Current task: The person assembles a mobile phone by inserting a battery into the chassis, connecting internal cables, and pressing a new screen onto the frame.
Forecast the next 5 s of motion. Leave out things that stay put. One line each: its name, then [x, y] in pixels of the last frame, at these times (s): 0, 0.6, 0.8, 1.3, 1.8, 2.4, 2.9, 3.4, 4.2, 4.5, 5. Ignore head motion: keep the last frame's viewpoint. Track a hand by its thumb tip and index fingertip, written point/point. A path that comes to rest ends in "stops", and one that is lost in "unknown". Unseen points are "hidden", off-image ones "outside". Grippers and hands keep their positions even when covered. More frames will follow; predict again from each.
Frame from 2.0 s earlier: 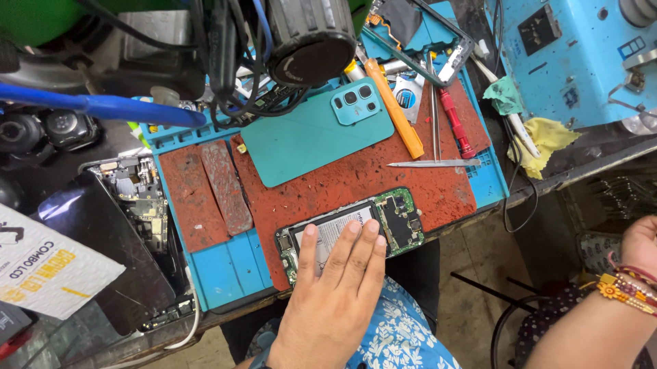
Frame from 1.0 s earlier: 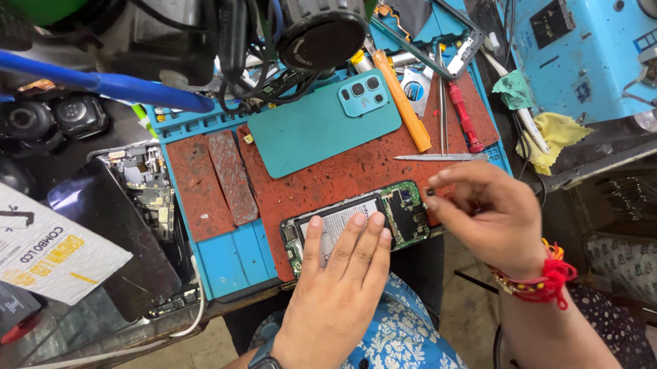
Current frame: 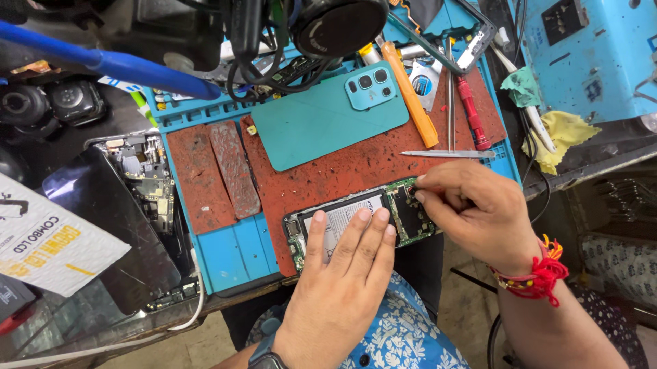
open smartphone with black printed screen: [359, 224] [359, 224] [359, 224] [359, 224] [359, 224] [369, 220] [365, 175] [352, 210] [323, 249] [344, 231] [377, 239]
left hand: [378, 277]/[386, 228] [378, 274]/[385, 228] [377, 275]/[384, 228] [378, 273]/[384, 227] [379, 273]/[385, 226] [387, 268]/[394, 218] [355, 215]/[370, 161] [344, 226]/[357, 193] [308, 237]/[331, 218] [329, 247]/[335, 217] [356, 261]/[366, 226]
right hand: [426, 194]/[425, 181] [422, 195]/[414, 187] [428, 191]/[419, 182] [442, 192]/[439, 184] [428, 260]/[430, 250] [527, 249]/[510, 234] [527, 243]/[517, 236] [495, 236]/[489, 231] [424, 242]/[410, 224] [403, 263]/[379, 248] [397, 273]/[386, 246]

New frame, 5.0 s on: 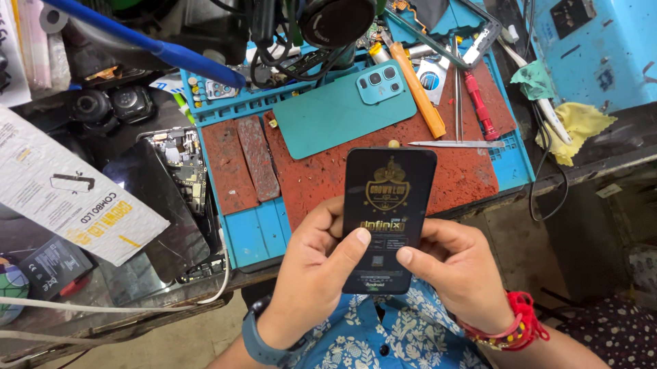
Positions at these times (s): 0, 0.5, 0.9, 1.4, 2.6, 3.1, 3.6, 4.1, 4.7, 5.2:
open smartphone with black printed screen: [384, 220] [371, 213] [362, 208] [361, 207] [422, 301] [407, 305] [406, 308] [406, 317] [335, 257] [356, 268]
left hand: [360, 230]/[371, 203] [304, 174]/[404, 180] [300, 175]/[393, 175] [299, 174]/[393, 181] [411, 325]/[434, 260] [386, 325]/[430, 273] [388, 333]/[433, 283] [391, 341]/[432, 293] [343, 273]/[363, 219] [360, 289]/[358, 250]
right hand: [403, 253]/[394, 230] [398, 238]/[389, 225] [402, 241]/[415, 224] [409, 300]/[397, 254] [438, 295]/[434, 246] [461, 332]/[451, 287] [455, 331]/[452, 305] [462, 350]/[450, 323] [417, 315]/[414, 266] [415, 301]/[418, 270]

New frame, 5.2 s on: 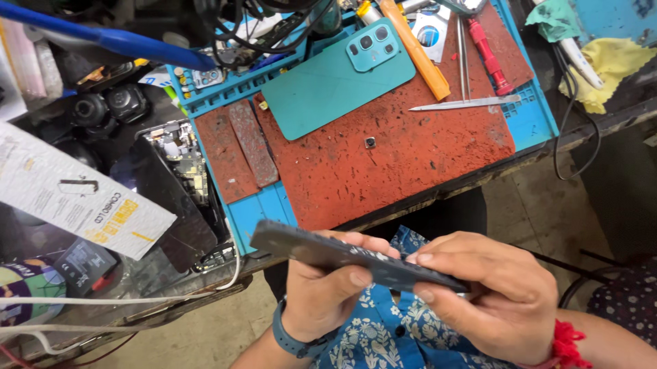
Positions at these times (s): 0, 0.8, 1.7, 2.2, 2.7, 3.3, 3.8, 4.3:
open smartphone with black printed screen: [357, 258] [349, 249] [366, 242] [367, 241] [334, 224] [341, 228] [334, 198] [327, 191]
left hand: [362, 280]/[359, 238] [338, 253]/[336, 219] [360, 213]/[366, 200] [361, 212]/[369, 200] [319, 222]/[322, 193] [322, 225]/[324, 195] [327, 188]/[326, 172] [320, 179]/[319, 164]
right hand: [424, 291]/[426, 258] [416, 300]/[423, 258] [445, 314]/[425, 288] [450, 313]/[434, 291] [413, 297]/[400, 238] [416, 274]/[409, 240] [409, 206]/[379, 211] [404, 198]/[370, 204]

